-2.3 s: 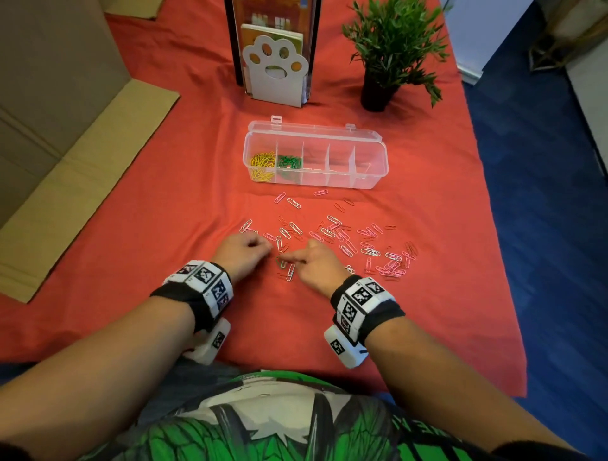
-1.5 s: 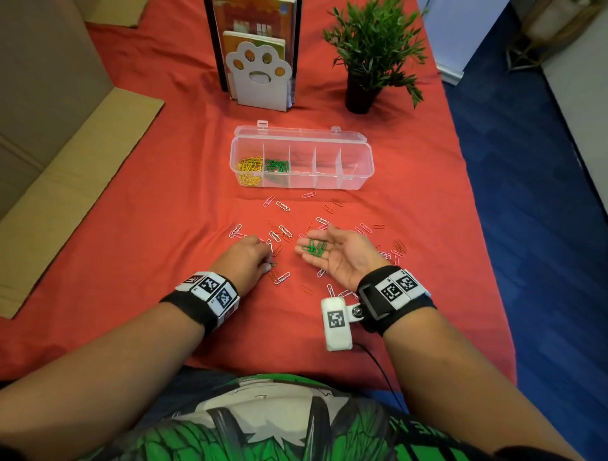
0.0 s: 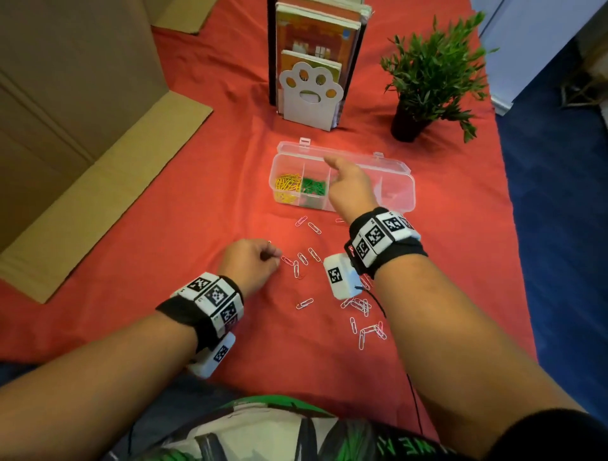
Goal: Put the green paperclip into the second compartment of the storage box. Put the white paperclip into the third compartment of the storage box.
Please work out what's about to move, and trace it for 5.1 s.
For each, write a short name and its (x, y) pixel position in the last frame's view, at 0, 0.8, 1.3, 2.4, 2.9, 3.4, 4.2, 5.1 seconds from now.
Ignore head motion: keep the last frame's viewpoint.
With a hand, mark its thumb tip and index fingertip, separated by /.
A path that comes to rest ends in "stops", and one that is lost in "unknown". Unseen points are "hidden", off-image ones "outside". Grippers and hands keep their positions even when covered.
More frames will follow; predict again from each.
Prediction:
left hand: (277, 259)/(280, 254) (306, 304)/(314, 301) (314, 281)/(322, 275) (313, 284)/(318, 281) (323, 289)/(338, 287) (348, 302)/(341, 294) (356, 282)/(359, 283) (335, 270)/(347, 273)
right hand: (342, 189)/(325, 158) (364, 335)/(367, 326) (364, 303)/(364, 296) (355, 315)/(373, 312) (376, 311)/(368, 311) (393, 331)/(391, 334) (376, 320)/(377, 320) (418, 281)/(414, 281)

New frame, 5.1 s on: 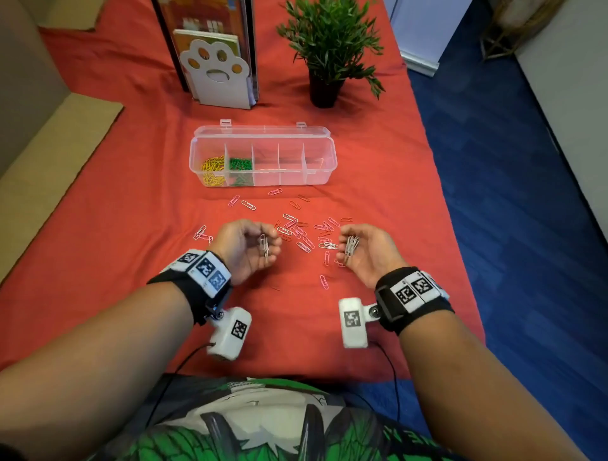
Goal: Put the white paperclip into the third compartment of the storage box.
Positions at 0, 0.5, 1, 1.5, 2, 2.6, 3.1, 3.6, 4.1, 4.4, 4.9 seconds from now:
bunch of white paperclips: (264, 245) (256, 235) (248, 226) (241, 217) hidden hidden hidden hidden (206, 238) (213, 230) (221, 235)
bunch of white paperclips: (351, 245) (347, 243) (343, 241) hidden hidden hidden (313, 223) (314, 219) (314, 214) (314, 212) (313, 222)
left hand: (263, 236)/(274, 235) (243, 223)/(246, 215) (250, 226)/(249, 225) (248, 189)/(254, 197) (249, 209)/(247, 211) (230, 215)/(228, 230) (232, 249)/(228, 254) (230, 257)/(230, 259) (206, 233)/(206, 227) (214, 221)/(219, 207) (242, 236)/(239, 232)
right hand: (346, 231)/(341, 231) (331, 244)/(329, 233) (335, 230)/(333, 228) (328, 246)/(326, 234) (328, 241)/(326, 233) (324, 254)/(317, 243) (303, 211)/(300, 203) (294, 218)/(292, 208) (294, 214)/(288, 212) (309, 201)/(302, 196) (310, 246)/(307, 235)

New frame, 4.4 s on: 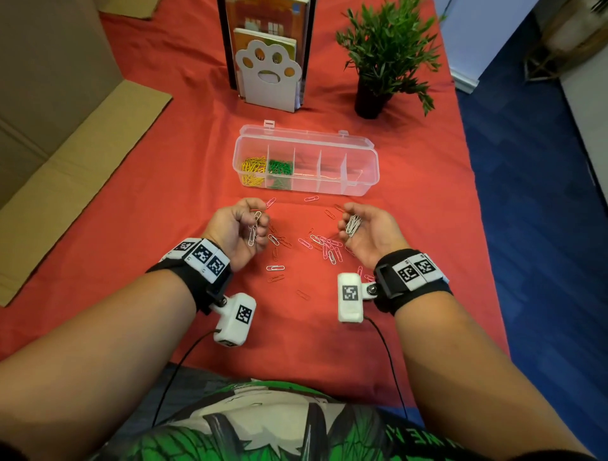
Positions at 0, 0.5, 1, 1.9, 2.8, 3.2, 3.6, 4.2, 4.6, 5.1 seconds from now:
bunch of white paperclips: (253, 233) (259, 239) (264, 244) hidden (275, 195) (306, 167) hidden hidden hidden hidden
bunch of white paperclips: (352, 225) (350, 236) (347, 246) hidden hidden (350, 183) (303, 168) hidden hidden hidden
left hand: (256, 224)/(262, 211) (276, 240)/(273, 236) (277, 225)/(283, 216) (302, 211)/(300, 219) (284, 177)/(293, 180) (295, 147)/(302, 155) (253, 202)/(258, 198) (273, 269)/(279, 260) (268, 263)/(280, 257) (219, 228)/(231, 226)
right hand: (349, 214)/(344, 208) (343, 258)/(340, 246) (338, 237)/(334, 222) (316, 237)/(325, 234) (330, 212)/(320, 212) (349, 167)/(341, 165) (311, 149)/(304, 137) (362, 257)/(356, 263) (353, 291)/(350, 279) (380, 260)/(387, 255)

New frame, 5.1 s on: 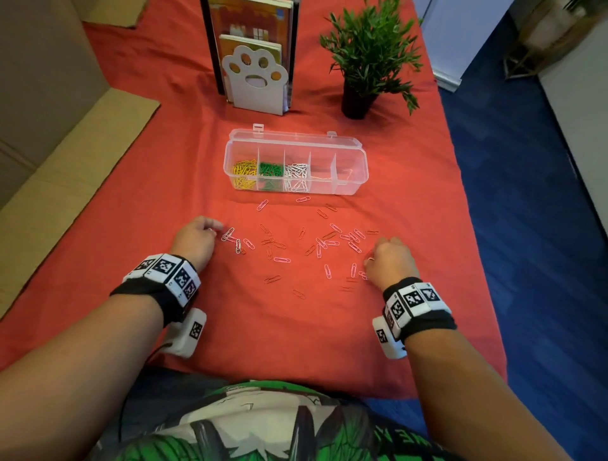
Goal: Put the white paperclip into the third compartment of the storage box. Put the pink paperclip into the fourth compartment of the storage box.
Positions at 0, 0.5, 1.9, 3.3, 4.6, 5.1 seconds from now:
small bunch of white paperclips: hidden hidden (240, 227) (290, 186) hidden hidden
small bunch of white paperclips: hidden (339, 239) hidden (334, 199) hidden hidden
left hand: (212, 232)/(224, 229) (223, 232)/(223, 229) (236, 230)/(244, 225) (289, 190)/(295, 172) (287, 265)/(293, 260) (283, 254)/(292, 252)
right hand: (372, 256)/(379, 251) (344, 238)/(335, 236) (300, 234)/(298, 236) (339, 198)/(326, 190) (329, 271)/(331, 260) (348, 280)/(333, 267)

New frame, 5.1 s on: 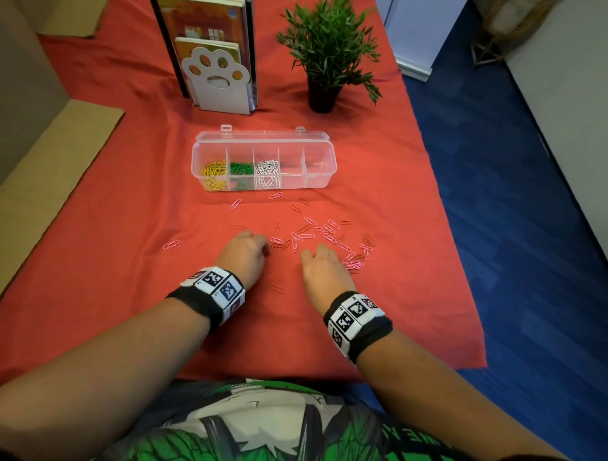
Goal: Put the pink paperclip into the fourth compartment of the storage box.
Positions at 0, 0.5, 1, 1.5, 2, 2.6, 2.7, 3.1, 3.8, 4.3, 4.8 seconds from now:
bunch of pink paperclips: hidden hidden hidden hidden hidden (275, 226) (251, 218) hidden hidden hidden hidden
bunch of pink paperclips: hidden hidden (336, 245) hidden hidden (334, 225) (333, 223) hidden hidden hidden hidden
left hand: (258, 250)/(267, 248) (280, 227)/(282, 231) (267, 222)/(282, 226) (274, 260)/(268, 242) (278, 238)/(271, 233) (273, 223)/(279, 229) (256, 215)/(257, 218) (223, 208)/(225, 214) (191, 227)/(182, 233) (173, 247)/(162, 249) (196, 225)/(197, 231)
right hand: (323, 269)/(309, 259) (317, 269)/(309, 269) (330, 229)/(324, 227) (305, 241)/(299, 236) (308, 238)/(306, 238) (333, 209)/(329, 213) (323, 210)/(321, 213) (309, 215)/(311, 203) (300, 212)/(291, 214) (280, 203)/(276, 192) (273, 214)/(269, 209)

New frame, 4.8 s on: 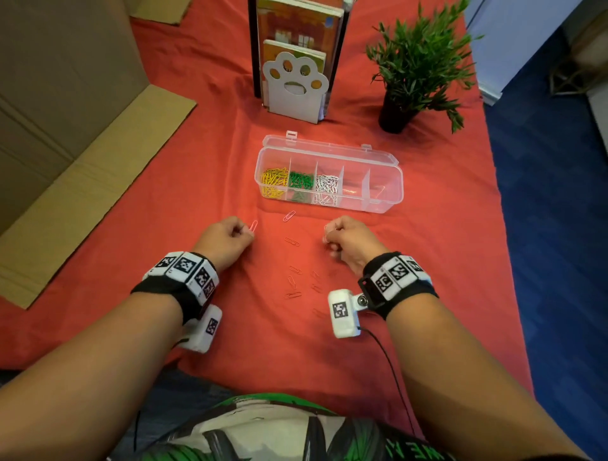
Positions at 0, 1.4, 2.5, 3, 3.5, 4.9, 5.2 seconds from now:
bunch of pink paperclips: hidden hidden (425, 286) (419, 296) hidden (436, 297) hidden
left hand: (250, 233)/(250, 239) (312, 226)/(314, 236) (375, 256)/(372, 261) (386, 270)/(385, 276) (380, 293)/(370, 281) (384, 254)/(397, 252) (394, 272)/(392, 264)
right hand: (327, 235)/(326, 230) (388, 267)/(393, 259) (428, 267)/(418, 269) (412, 275)/(408, 273) (402, 286)/(400, 277) (428, 279)/(428, 269) (416, 302)/(412, 298)

